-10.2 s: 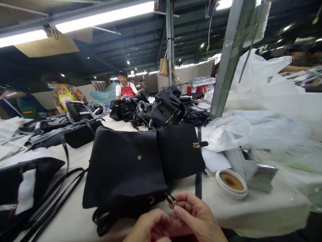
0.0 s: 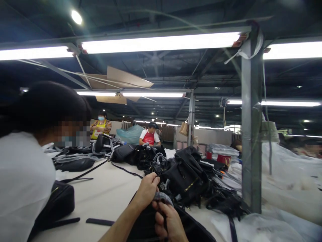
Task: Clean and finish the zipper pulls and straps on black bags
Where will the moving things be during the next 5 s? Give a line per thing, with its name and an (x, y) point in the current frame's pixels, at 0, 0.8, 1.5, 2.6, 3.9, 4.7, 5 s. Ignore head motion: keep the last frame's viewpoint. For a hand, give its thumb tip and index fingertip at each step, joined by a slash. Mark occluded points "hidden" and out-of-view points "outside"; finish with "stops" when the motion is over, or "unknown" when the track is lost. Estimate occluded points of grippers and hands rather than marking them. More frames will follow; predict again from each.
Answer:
black backpack with gold clasp: (148, 223) (150, 227) (157, 235) outside outside stops
small black strap tag with gold buckle: (164, 216) (165, 216) (164, 225) (151, 240) (163, 241) outside outside
left hand: (159, 178)/(158, 184) (165, 190)/(172, 195) (192, 200)/(204, 196) (169, 196)/(179, 205) outside outside outside
right hand: (157, 196)/(155, 205) (166, 198)/(158, 209) (165, 202)/(161, 218) (151, 219)/(145, 232) outside/(159, 231) outside outside

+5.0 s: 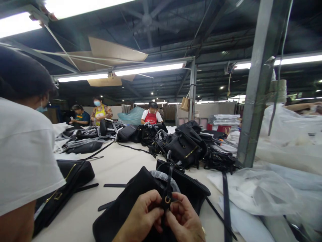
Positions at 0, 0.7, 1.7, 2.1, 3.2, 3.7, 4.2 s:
small black strap tag with gold buckle: (168, 199) (166, 196) (163, 201) (162, 203) (172, 208) (170, 210) (170, 211)
left hand: (164, 213)/(164, 211) (164, 204)/(164, 209) (169, 214)/(164, 207) (169, 214)/(163, 210) (169, 222)/(167, 220) (169, 215)/(167, 223) (171, 227)/(164, 224)
right hand: (164, 207)/(169, 197) (171, 210)/(168, 196) (167, 218)/(165, 204) (167, 222)/(166, 205) (168, 211)/(168, 216) (167, 217)/(168, 217) (168, 222)/(167, 219)

